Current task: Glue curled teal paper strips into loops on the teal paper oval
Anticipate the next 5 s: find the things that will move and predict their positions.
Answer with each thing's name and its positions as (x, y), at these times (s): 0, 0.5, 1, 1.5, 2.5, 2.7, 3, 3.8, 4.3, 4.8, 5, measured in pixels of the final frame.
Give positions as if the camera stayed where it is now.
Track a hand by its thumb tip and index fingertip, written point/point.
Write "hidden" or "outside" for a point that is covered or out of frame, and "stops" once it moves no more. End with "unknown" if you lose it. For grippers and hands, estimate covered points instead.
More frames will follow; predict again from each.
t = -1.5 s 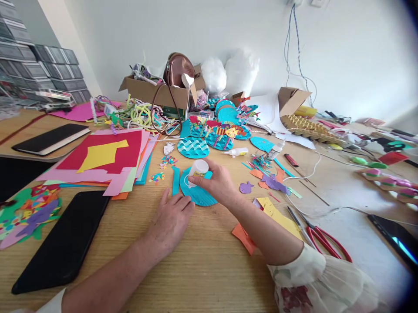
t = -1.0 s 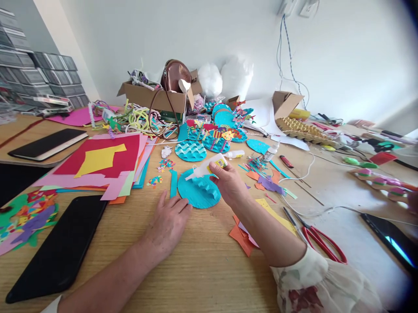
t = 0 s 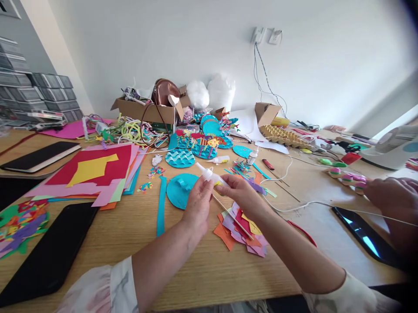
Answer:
white glue bottle with yellow label: (212, 177) (219, 171) (220, 172) stops
long teal paper strip: (161, 206) (161, 206) (161, 206) (161, 206) (161, 206) (158, 207) (159, 207) (156, 225) (174, 219) (186, 208) (188, 206)
left hand: (214, 180)/(213, 176) (174, 227)/(179, 225) (156, 213)/(160, 210) (151, 203)/(156, 202) (150, 204)/(158, 202) (150, 209)/(157, 204) (153, 209)/(157, 198) (146, 221)/(161, 214) (159, 188)/(167, 192) (176, 180)/(185, 181) (182, 179)/(188, 180)
right hand: (214, 186)/(214, 184) (222, 175)/(224, 175) (223, 175)/(224, 172) (223, 176)/(225, 169) (149, 247)/(159, 227) (158, 238)/(157, 232) (163, 236)/(158, 231) (180, 236)/(168, 239) (185, 234)/(184, 231) (190, 219)/(189, 222) (194, 205)/(189, 204)

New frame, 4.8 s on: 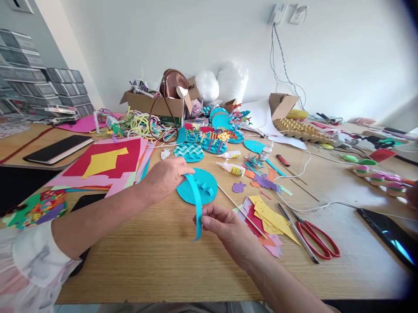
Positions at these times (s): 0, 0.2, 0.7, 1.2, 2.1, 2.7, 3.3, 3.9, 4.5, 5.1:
long teal paper strip: (199, 204) (200, 203) (205, 208) (208, 202) (203, 203) stops
left hand: (186, 174)/(195, 176) (192, 174)/(198, 175) (181, 174)/(189, 175) (177, 176)/(179, 171) (171, 177)/(176, 178) (172, 179)/(178, 181) (172, 179)/(179, 180) (172, 181)/(180, 183) (173, 182)/(181, 183) (175, 186)/(182, 184)
right hand: (202, 215)/(200, 218) (206, 202)/(201, 200) (200, 202)/(201, 189) (200, 196)/(194, 186) (193, 195)/(185, 184) (191, 195)/(186, 186) stops

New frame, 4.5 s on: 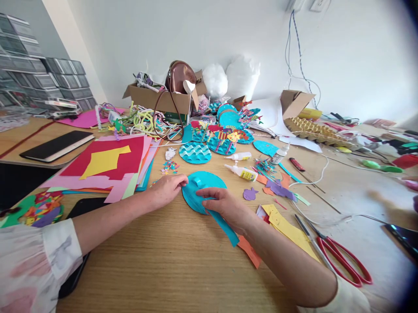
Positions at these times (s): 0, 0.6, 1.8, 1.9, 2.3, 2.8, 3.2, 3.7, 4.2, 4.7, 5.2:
long teal paper strip: (213, 213) (212, 213) (200, 198) (200, 197) (196, 191) stops
left hand: (178, 186)/(187, 187) (181, 190)/(188, 188) (183, 189)/(189, 190) (183, 188)/(189, 189) (183, 189)/(191, 188) (192, 188)/(191, 185) (189, 188)/(191, 186) (189, 190)/(191, 187) (189, 191)/(191, 186) stops
right hand: (202, 206)/(194, 195) (200, 204)/(194, 195) (204, 207)/(196, 189) (203, 206)/(196, 189) (212, 204)/(197, 193) (208, 202)/(198, 201) (206, 203)/(198, 201) (204, 202)/(197, 202) stops

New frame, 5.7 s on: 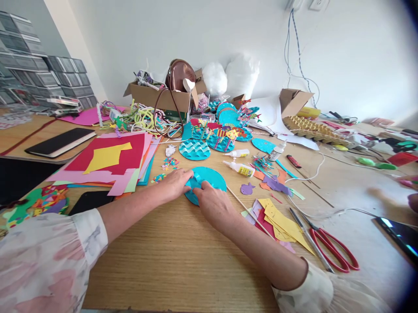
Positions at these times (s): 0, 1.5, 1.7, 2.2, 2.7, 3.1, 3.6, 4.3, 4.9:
long teal paper strip: (194, 184) (197, 188) (198, 190) (198, 190) (198, 190) (197, 189) (198, 190) (197, 192) (201, 194)
left hand: (189, 189)/(192, 180) (191, 191)/(191, 187) (190, 190)/(191, 188) (189, 190)/(191, 187) (185, 190)/(192, 187) (182, 189)/(191, 188) (181, 191)/(193, 192) (181, 201)/(196, 197) (184, 204)/(201, 198)
right hand: (201, 195)/(196, 196) (202, 193)/(200, 193) (204, 198)/(201, 196) (206, 200)/(200, 202) (208, 201)/(202, 205) (208, 201)/(202, 205) (207, 201)/(201, 204) (212, 202)/(201, 203) (214, 201)/(207, 200)

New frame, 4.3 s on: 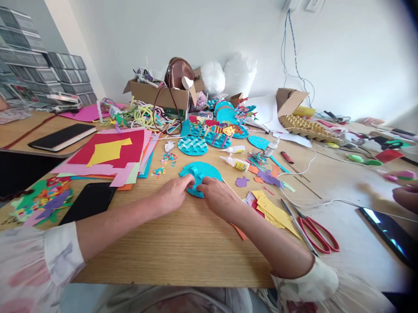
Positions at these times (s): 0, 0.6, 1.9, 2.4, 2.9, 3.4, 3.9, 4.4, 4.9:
left hand: (179, 191)/(194, 188) (182, 195)/(198, 190) (181, 196)/(196, 196) (181, 198)/(199, 199) (191, 200)/(198, 202) (195, 201)/(197, 200) stops
right hand: (208, 193)/(199, 194) (210, 191)/(204, 191) (204, 197)/(204, 195) stops

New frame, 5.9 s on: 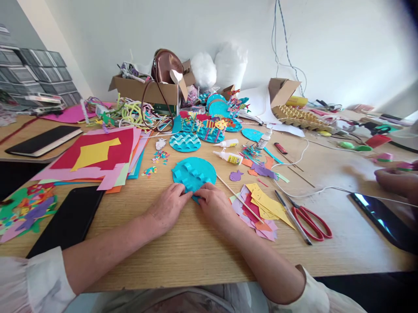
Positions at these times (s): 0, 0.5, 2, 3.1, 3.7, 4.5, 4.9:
left hand: (189, 198)/(194, 197) (188, 197)/(193, 197) (165, 182)/(178, 183) (164, 178)/(180, 178) (163, 173)/(179, 166) (165, 173)/(181, 164) (172, 191)/(175, 176)
right hand: (199, 198)/(190, 199) (198, 198)/(190, 199) (206, 191)/(198, 190) (210, 194)/(205, 199) (216, 206)/(202, 205) (226, 190)/(220, 186) (220, 169)/(215, 167)

